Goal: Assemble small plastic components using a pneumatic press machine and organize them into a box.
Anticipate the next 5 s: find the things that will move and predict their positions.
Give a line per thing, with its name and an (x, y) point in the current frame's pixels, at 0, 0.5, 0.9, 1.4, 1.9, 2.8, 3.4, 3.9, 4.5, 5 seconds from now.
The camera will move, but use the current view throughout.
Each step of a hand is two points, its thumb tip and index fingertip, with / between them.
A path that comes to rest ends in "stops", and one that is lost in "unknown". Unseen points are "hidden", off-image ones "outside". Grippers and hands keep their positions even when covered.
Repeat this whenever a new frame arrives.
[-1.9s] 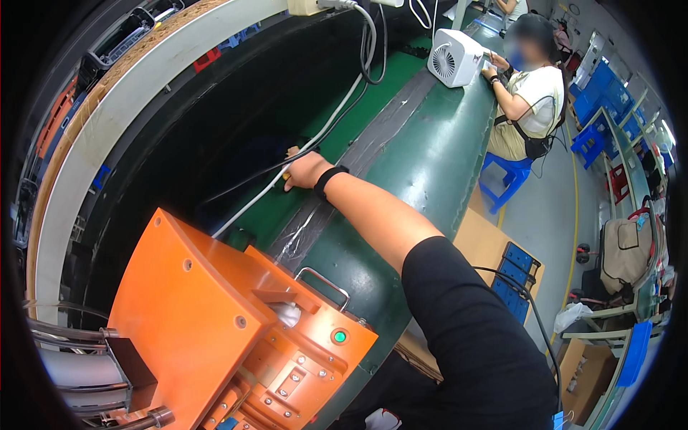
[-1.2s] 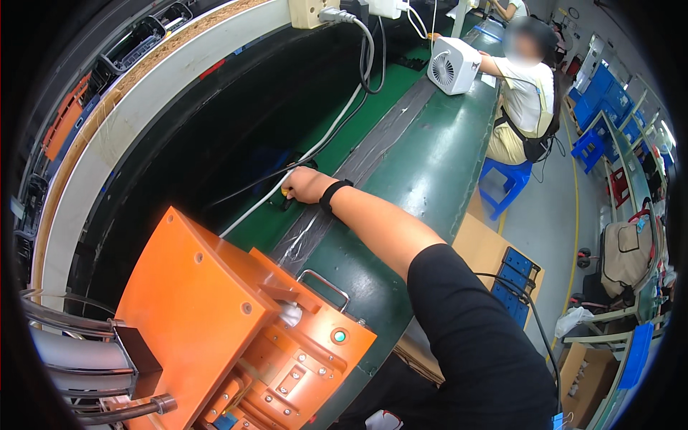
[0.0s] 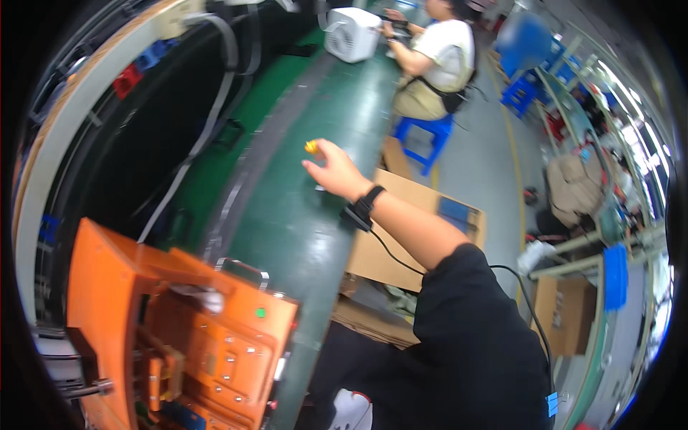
bunch of three blue-and-black plastic frames: (455, 251) (455, 251) (455, 266) (450, 271) (437, 225) (208, 140) (208, 157) (210, 140) (208, 139) (207, 147)
right hand: (307, 165)/(311, 149) (459, 289)/(470, 289) (434, 286)/(448, 285) (436, 292)/(442, 291) (440, 262)/(449, 260) (222, 158)/(227, 146) (230, 149)/(229, 150) (236, 143)/(236, 143) (233, 142)/(232, 142) (236, 149)/(233, 135)

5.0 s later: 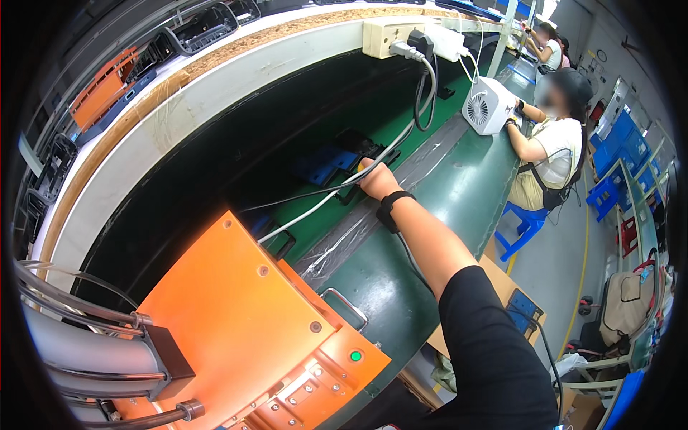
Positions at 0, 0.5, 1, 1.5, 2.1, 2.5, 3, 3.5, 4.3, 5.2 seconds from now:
bunch of three blue-and-black plastic frames: (331, 168) (340, 161) (338, 151) (335, 160) hidden hidden hidden hidden hidden hidden
black plastic frame: hidden (371, 151) (373, 151) (375, 152) outside outside outside (223, 429) stops
right hand: (359, 182)/(360, 167) (367, 176)/(361, 169) (358, 158)/(358, 149) (398, 156)/(395, 151) outside outside outside outside outside outside

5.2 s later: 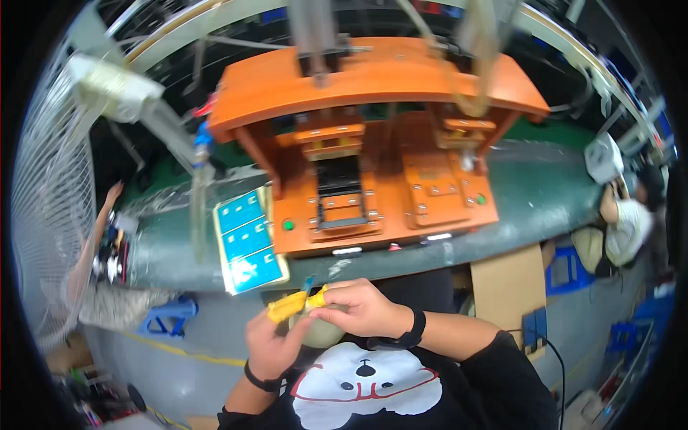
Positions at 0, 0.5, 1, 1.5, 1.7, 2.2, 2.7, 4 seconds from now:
black plastic frame: (340, 191) (340, 191) (340, 191) (340, 191) (340, 191) (340, 191) (340, 191) (527, 151)
yellow backing sheet: (317, 326) (466, 319) (455, 346) (466, 342) (469, 351) (462, 340) hidden hidden
blue adhesive film: (308, 285) (313, 288) (353, 287) (345, 291) (347, 289) (359, 292) (347, 282) (322, 178)
left hand: (303, 318)/(298, 302) (272, 274)/(292, 245) (323, 275)/(329, 245) (308, 281)/(313, 265) (311, 279)/(313, 266) (324, 288)/(323, 275) (311, 281)/(310, 268) (289, 166)/(288, 156)
right hand: (316, 315)/(316, 309) (475, 331)/(469, 328) (465, 361)/(459, 355) (466, 349)/(461, 349) (465, 352)/(460, 360) (465, 365)/(465, 361) (475, 276)/(479, 266) (540, 176)/(534, 171)

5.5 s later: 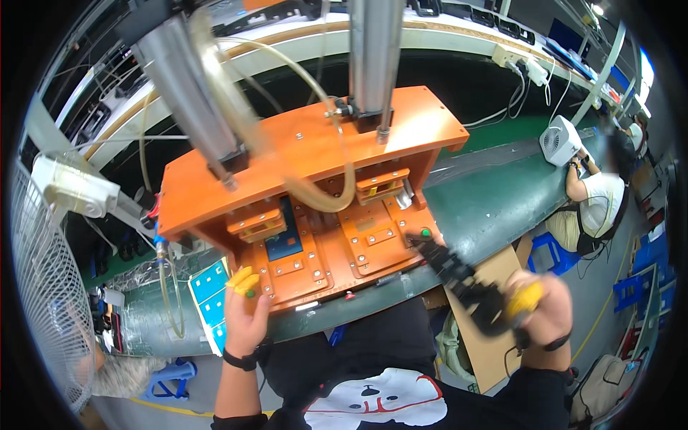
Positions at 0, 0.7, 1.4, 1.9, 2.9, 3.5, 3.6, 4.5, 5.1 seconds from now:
black plastic frame: (462, 282) (256, 267) (247, 278) (247, 278) (247, 278) (261, 265) (267, 265) (466, 173) hidden
blue adhesive film: (283, 236) hidden hidden hidden hidden hidden hidden (458, 169) hidden
blue adhesive film: (221, 336) (221, 336) (221, 336) (221, 336) (217, 333) (236, 379) (263, 368) (277, 228) (283, 235)
left hand: (263, 298)/(256, 281) (252, 329)/(244, 317) (263, 311)/(251, 294) (244, 325)/(228, 311) (194, 326)/(192, 327) (216, 375)/(211, 361) (241, 349)/(240, 334) (233, 222)/(230, 206) (245, 227)/(240, 207)
right hand: (508, 326)/(511, 306) (301, 292)/(293, 286) (288, 314)/(271, 267) (306, 351)/(303, 339) (281, 349)/(269, 337) (304, 295)/(297, 280) (308, 290)/(299, 279) (488, 194)/(482, 194) (467, 213)/(466, 209)

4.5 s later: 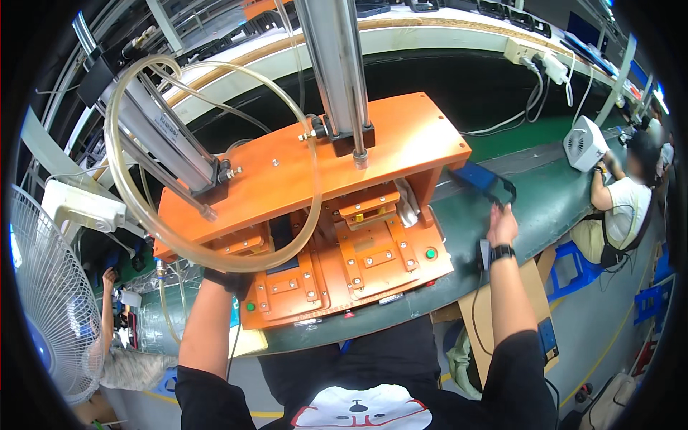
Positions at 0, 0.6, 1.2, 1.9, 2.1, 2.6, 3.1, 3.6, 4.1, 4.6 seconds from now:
pair of blue-and-black plastic frames: (548, 339) (548, 339) (548, 339) (541, 341) (534, 341) (557, 309) (464, 172) (416, 140) (463, 136) hidden
blue adhesive film: (282, 242) (282, 252) stops
left hand: (241, 233)/(237, 218) (251, 241)/(245, 221) (239, 263)/(231, 239) (229, 285)/(218, 264) (220, 291)/(208, 271) (257, 319)/(234, 285) (272, 331)/(246, 292) (275, 332)/(251, 296) (270, 325)/(246, 297) outside
right hand: (507, 204)/(501, 203) (483, 225)/(482, 221) (503, 393)/(509, 392) (533, 367)/(540, 360) (528, 360)/(530, 360) (555, 333)/(556, 338) (470, 189)/(480, 188) (422, 150)/(432, 153) (460, 150)/(469, 148) (475, 225)/(483, 215)

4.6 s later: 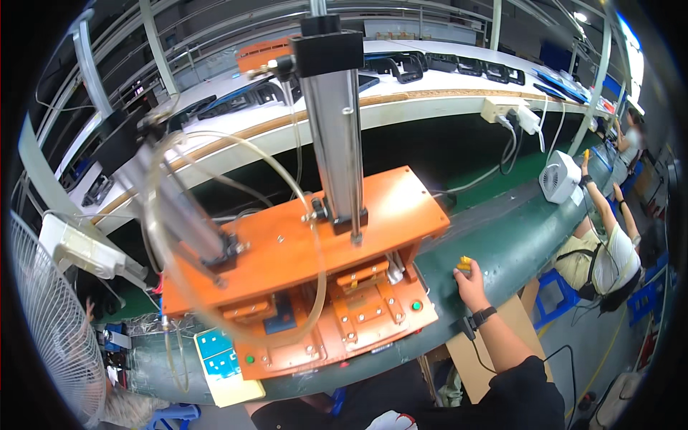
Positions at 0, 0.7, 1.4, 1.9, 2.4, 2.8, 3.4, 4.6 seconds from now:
right hand: (454, 271)/(460, 261) (448, 310)/(459, 298) (434, 301)/(444, 294) (444, 299)/(451, 291) stops

